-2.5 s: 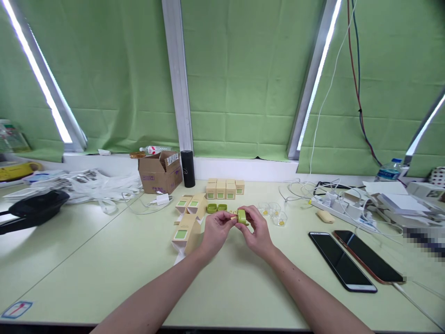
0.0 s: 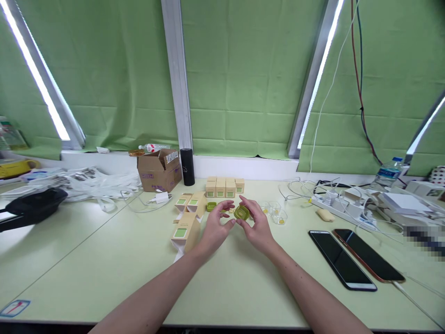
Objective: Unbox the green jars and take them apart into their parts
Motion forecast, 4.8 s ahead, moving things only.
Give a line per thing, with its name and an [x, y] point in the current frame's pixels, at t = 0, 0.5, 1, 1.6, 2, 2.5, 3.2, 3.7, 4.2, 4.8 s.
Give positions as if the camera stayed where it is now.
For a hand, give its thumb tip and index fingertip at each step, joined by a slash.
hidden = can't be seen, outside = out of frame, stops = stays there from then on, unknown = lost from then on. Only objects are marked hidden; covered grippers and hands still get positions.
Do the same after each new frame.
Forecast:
green square jar lid: [241, 212] [238, 211] [238, 210] [236, 214] [237, 216] [237, 217] [238, 214] [237, 212] [227, 201] [217, 199]
left hand: [236, 220]/[234, 204] [233, 219]/[238, 204] [236, 218]/[238, 203] [235, 219]/[239, 208] [236, 221]/[241, 210] [236, 221]/[242, 210] [236, 219]/[240, 208] [235, 218]/[237, 206] [230, 205]/[226, 199] [216, 201]/[214, 205]
right hand: [239, 218]/[239, 197] [241, 218]/[240, 203] [244, 217]/[242, 203] [245, 215]/[237, 213] [245, 215]/[238, 216] [245, 215]/[239, 218] [246, 216]/[241, 222] [246, 217]/[240, 222] [251, 212]/[246, 214] [247, 214]/[244, 216]

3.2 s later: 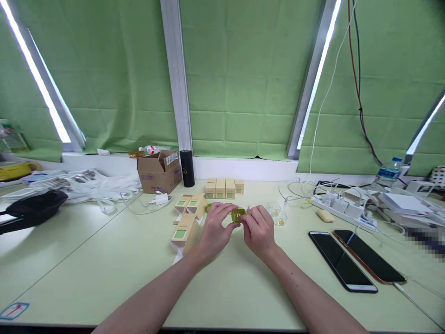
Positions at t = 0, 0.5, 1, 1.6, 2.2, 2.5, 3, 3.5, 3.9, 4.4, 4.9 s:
green square jar lid: [238, 215] [236, 213] [227, 202] [217, 200] [224, 218] stops
left hand: [235, 220]/[239, 209] [234, 219]/[236, 207] [229, 206]/[225, 200] [215, 202]/[213, 206] [218, 220]/[219, 229] [218, 223]/[218, 229] [216, 222]/[220, 229] [215, 222]/[219, 228] [219, 221]/[219, 227] [221, 193]/[226, 192] [239, 191]/[237, 180]
right hand: [246, 218]/[241, 224] [245, 219]/[239, 223] [250, 213]/[245, 216] [247, 215]/[243, 217] [240, 218]/[238, 222] [240, 217]/[238, 221] [240, 218]/[237, 221] [239, 217]/[236, 220] [242, 212]/[240, 215] [240, 231]/[238, 233] [239, 244]/[235, 245]

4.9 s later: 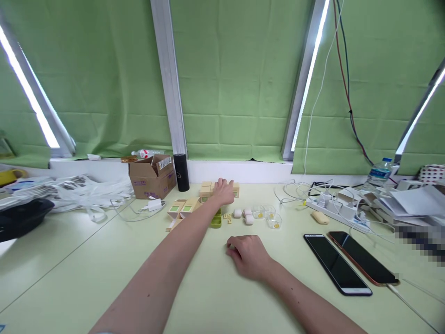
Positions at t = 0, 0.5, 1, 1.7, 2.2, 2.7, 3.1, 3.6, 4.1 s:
small tan carton with green label: [236, 189] [236, 190] [242, 183] [234, 224] [234, 219] [232, 219] [231, 225] [235, 223] [231, 224]
left hand: [234, 195]/[233, 183] [235, 197]/[237, 186] [240, 186]/[239, 177] [226, 213]/[222, 212] [229, 224]/[227, 210] [234, 225]/[226, 215] [232, 235]/[223, 223] [236, 237]/[229, 223] [229, 232]/[227, 219]
right hand: [234, 250]/[230, 251] [231, 252]/[228, 250] [235, 247]/[230, 245] [231, 237]/[241, 215] [241, 229]/[247, 213] [240, 226]/[240, 217] [232, 237]/[233, 220] [236, 234]/[240, 218] [239, 227]/[242, 216]

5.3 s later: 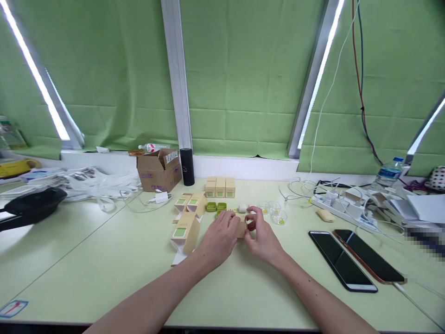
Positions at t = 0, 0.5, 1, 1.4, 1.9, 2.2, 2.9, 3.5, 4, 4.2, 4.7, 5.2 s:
small tan carton with green label: [239, 225] [241, 223] [239, 226] [239, 221] [236, 223] [237, 222] [228, 209] [225, 203] [230, 205] [229, 205] [237, 203] [236, 204]
clear jar with green lid: hidden hidden hidden hidden hidden hidden [256, 215] [242, 234] stops
left hand: [232, 235]/[240, 225] [232, 233]/[236, 218] [234, 231]/[237, 217] [232, 231]/[237, 208] [228, 230]/[241, 210] [230, 230]/[244, 212] [223, 219]/[229, 198] [218, 203]/[218, 198] [221, 206]/[226, 202] [220, 205]/[222, 198] [232, 215]/[230, 203] [233, 216]/[230, 205]
right hand: [246, 233]/[246, 212] [250, 221]/[253, 209] [262, 211]/[261, 203] [254, 223]/[243, 216] [244, 224]/[242, 223] [245, 219]/[246, 225] [261, 207]/[261, 211] [244, 225]/[244, 228] [242, 213]/[238, 214] [235, 209]/[230, 212] [241, 207]/[239, 216] [240, 209]/[236, 211]

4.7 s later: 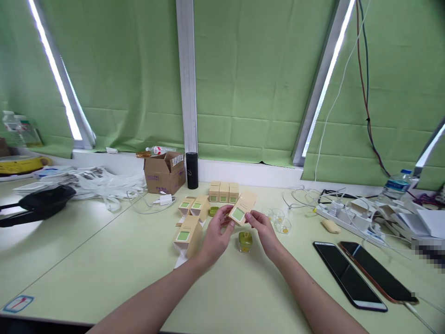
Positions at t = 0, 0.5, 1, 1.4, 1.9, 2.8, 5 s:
small tan carton with green label: [241, 209] [241, 209] [239, 211] [240, 211] [243, 209] [242, 214] [161, 209]
left hand: [237, 220]/[235, 208] [237, 221]/[235, 210] [236, 221]/[234, 211] [235, 225]/[234, 211] [232, 231]/[234, 210] [242, 231]/[235, 213] [156, 209]/[143, 219]
right hand: [246, 213]/[244, 221] [245, 214]/[241, 216] [242, 217]/[240, 216] [244, 216]/[241, 217] [249, 212]/[245, 221] [249, 211]/[241, 216] [249, 215]/[251, 213]

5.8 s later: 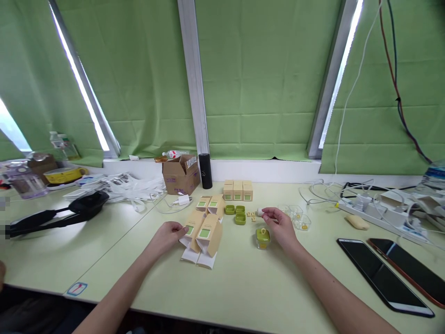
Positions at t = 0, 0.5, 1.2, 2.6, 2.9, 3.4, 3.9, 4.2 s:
clear jar with green lid: [263, 238] [263, 238] [264, 233] [257, 212] [256, 215] [260, 219] stops
left hand: [191, 228]/[180, 239] [190, 220]/[188, 218] [264, 241]/[264, 229] [249, 210]/[249, 210] [252, 213]/[249, 210] [254, 226]/[258, 215] [256, 226]/[261, 210] [253, 219]/[259, 211]
right hand: [261, 214]/[262, 212] [263, 213]/[263, 211] [271, 210]/[269, 207] [262, 217]/[258, 205] [257, 223]/[260, 203] [261, 222]/[264, 210] [262, 229]/[262, 208] [258, 228]/[260, 207]

